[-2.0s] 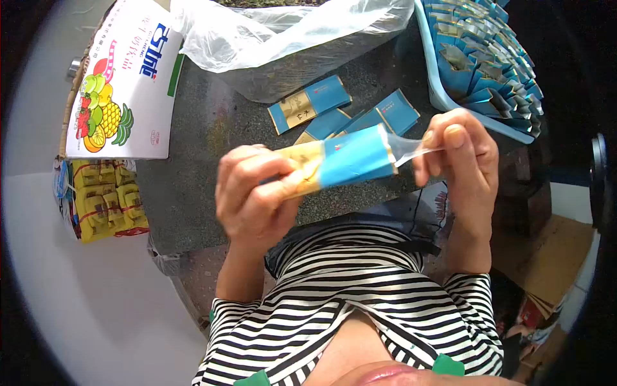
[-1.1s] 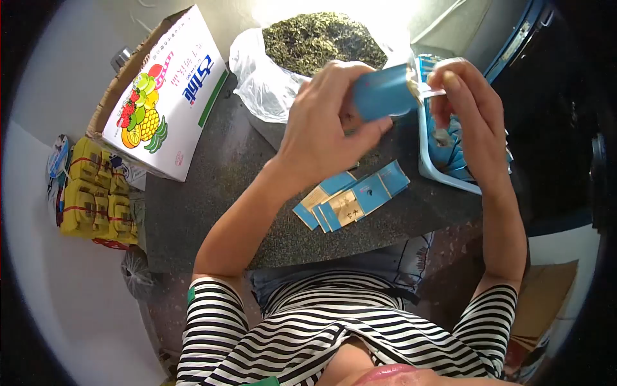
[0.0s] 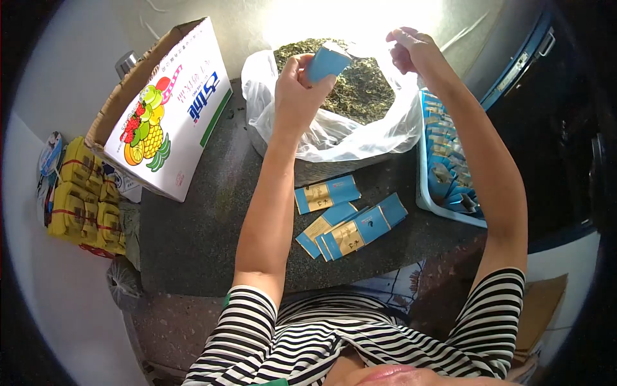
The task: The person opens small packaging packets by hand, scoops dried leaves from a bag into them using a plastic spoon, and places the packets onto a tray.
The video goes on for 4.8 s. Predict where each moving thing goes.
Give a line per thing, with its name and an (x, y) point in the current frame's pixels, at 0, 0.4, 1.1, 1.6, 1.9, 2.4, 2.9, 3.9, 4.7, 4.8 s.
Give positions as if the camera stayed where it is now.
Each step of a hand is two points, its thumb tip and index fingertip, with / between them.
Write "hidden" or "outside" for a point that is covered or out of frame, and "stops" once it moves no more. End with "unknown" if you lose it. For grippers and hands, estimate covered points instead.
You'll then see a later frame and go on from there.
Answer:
clear plastic spoon: (376, 48) (373, 44) (368, 39) (340, 44) (361, 58) (337, 75) (364, 43) (431, 83) (473, 205) (474, 216)
blue and gold packet: (325, 66) (319, 65) (320, 68) (323, 66) (315, 60) (306, 57) (317, 65) (358, 55) (503, 214) (497, 211)
left hand: (334, 79)/(316, 63) (326, 78)/(309, 62) (326, 81)/(309, 66) (329, 79)/(312, 65) (324, 74)/(305, 57) (314, 69)/(294, 55) (323, 80)/(306, 64) (350, 55)/(366, 78) (438, 152)/(447, 133) (439, 151)/(446, 131)
right hand: (391, 32)/(384, 44) (335, 79)/(336, 80) (379, 27)/(375, 35) (349, 38)/(342, 43) (366, 60)/(358, 54) (343, 64)/(338, 68) (377, 28)/(370, 36) (405, 38)/(391, 33) (514, 227)/(515, 227) (507, 223)/(507, 221)

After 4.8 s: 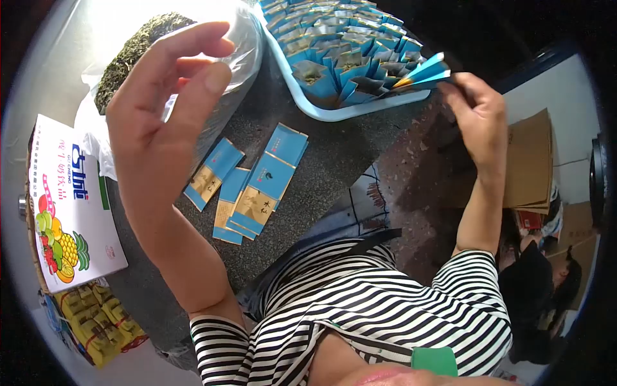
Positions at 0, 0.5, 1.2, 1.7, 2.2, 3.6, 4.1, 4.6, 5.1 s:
clear plastic spoon: (368, 107) (421, 150) (345, 192) (330, 182) (295, 171) (280, 163) (258, 180) (249, 200) (232, 35)
blue and gold packet: (270, 179) (270, 179) (271, 176) (247, 203) (243, 228) (202, 224) (213, 221) (219, 215) (154, 78)
left hand: (213, 67)/(220, 30) (209, 71)/(214, 46) (272, 210)/(246, 179) (256, 226)/(226, 187) (256, 244)/(216, 208) (234, 244)/(176, 200) (236, 246)/(179, 206) (236, 234)/(197, 200) (160, 107)/(135, 80)
right hand: (445, 86)/(443, 82) (404, 115)/(398, 98) (332, 143)/(312, 156) (351, 136)/(321, 154) (335, 141)/(316, 153) (337, 117)/(303, 132) (291, 139)/(276, 156) (263, 157)/(256, 184) (281, 3)/(262, 24)

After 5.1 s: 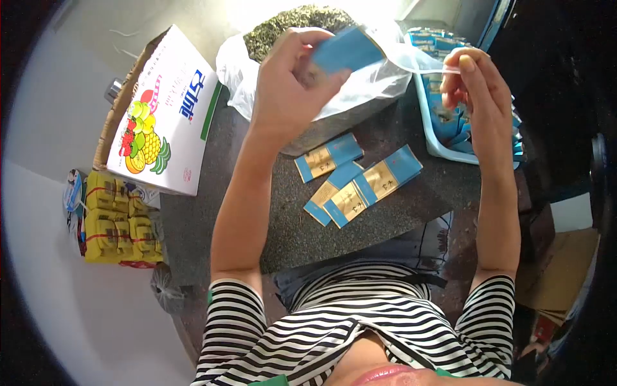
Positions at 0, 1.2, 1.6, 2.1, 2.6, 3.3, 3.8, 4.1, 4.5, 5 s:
clear plastic spoon: (426, 64) (324, 11) (324, 6) (329, 5) hidden hidden (377, 47) (400, 177) (452, 185) (445, 172)
blue and gold packet: (337, 56) (295, 38) (301, 39) (298, 38) (298, 37) (298, 38) (272, 19) (288, 11) (464, 119) (456, 133)
left hand: (346, 80)/(332, 49) (301, 51)/(287, 37) (306, 54)/(290, 38) (304, 52)/(290, 38) (304, 52)/(290, 36) (306, 50)/(291, 36) (290, 27)/(272, 8) (309, 7)/outside (476, 131)/(467, 80) (468, 143)/(468, 117)
right hand: (464, 63)/(445, 67) outside/(327, 8) outside outside (315, 19)/(313, 27) (304, 11)/(301, 15) (394, 47)/(384, 40) (412, 190)/(411, 180) (458, 197)/(458, 186) (446, 185)/(450, 175)

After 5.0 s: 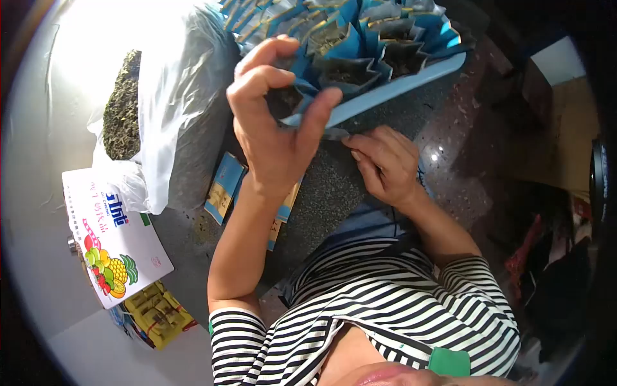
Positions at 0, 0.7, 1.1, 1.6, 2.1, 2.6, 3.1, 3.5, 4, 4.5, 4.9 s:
clear plastic spoon: (343, 136) (342, 135) (341, 135) (340, 137) (339, 138) (344, 138) (265, 224) (243, 241) (240, 230) (235, 235) (231, 238)
blue and gold packet: (292, 102) (308, 87) hidden hidden hidden hidden hidden hidden hidden hidden hidden
blue and gold packet: (224, 188) (224, 188) (224, 188) (224, 188) (225, 187) (219, 185) (229, 210) (236, 218) (228, 217) (248, 222) (246, 228)
left hand: (335, 92)/(287, 67) (324, 94)/(310, 84) (340, 122)/(331, 65) (343, 152)/(328, 72) (215, 214)/(205, 202) (204, 214)/(200, 212) (211, 236)/(203, 240) (210, 243)/(202, 246) (207, 245)/(198, 249) (245, 245)/(206, 223) (239, 257)/(210, 234)
right hand: (357, 149)/(352, 138) (357, 150)/(352, 140) (355, 152)/(352, 140) (355, 150)/(350, 139) (356, 145)/(346, 136) (360, 154)/(348, 145) (287, 246)/(283, 219) (244, 237)/(256, 233) (239, 220)/(246, 222) (235, 242)/(229, 240) (222, 217)/(227, 221)

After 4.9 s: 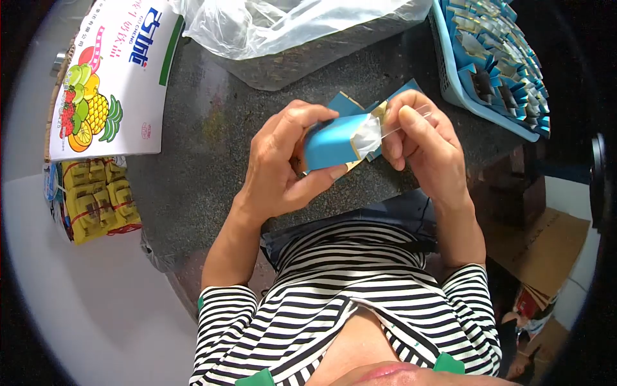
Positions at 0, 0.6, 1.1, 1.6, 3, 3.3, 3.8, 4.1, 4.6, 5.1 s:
clear plastic spoon: (382, 136) (379, 125) (377, 121) (377, 113) hidden hidden outside outside outside outside
blue and gold packet: (334, 143) (331, 138) (327, 131) (327, 122) outside outside outside outside outside outside
left hand: (340, 166)/(332, 118) (332, 154)/(327, 115) (338, 157)/(328, 116) (342, 152)/(322, 103) outside outside outside outside outside outside
right hand: (408, 108)/(388, 116) (396, 99)/(383, 111) (389, 102)/(382, 112) (391, 79)/(384, 96) outside outside outside outside outside outside

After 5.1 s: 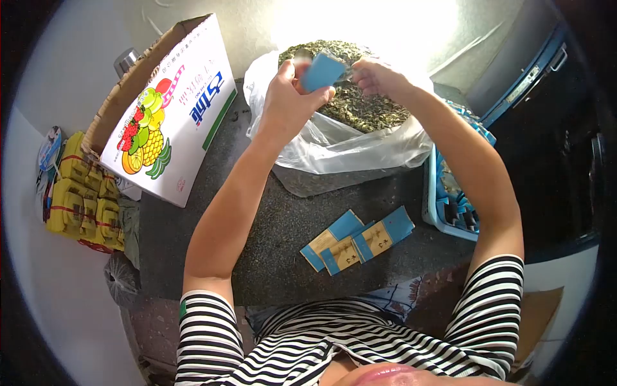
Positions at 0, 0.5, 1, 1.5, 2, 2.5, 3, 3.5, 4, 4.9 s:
blue and gold packet: (319, 74) (343, 73) (335, 58) (424, 174) (471, 263) (498, 239) (487, 227) (488, 228) (488, 228) hidden
left hand: (331, 91)/(311, 68) (358, 91)/(336, 66) (361, 75)/(328, 49) (441, 209)/(456, 156) (458, 253)/(482, 245) (465, 241)/(488, 219) (463, 240)/(488, 219) (459, 256)/(494, 233) (457, 289)/(491, 277) (396, 291)/(426, 287)
right hand: (354, 63)/(350, 71) (371, 49)/(365, 55) (424, 50)/(416, 44) (444, 209)/(456, 193) (487, 280)/(494, 279) (515, 252)/(523, 249) (504, 245)/(511, 240) (490, 250)/(494, 243) (441, 253)/(440, 249) (432, 250)/(427, 245)

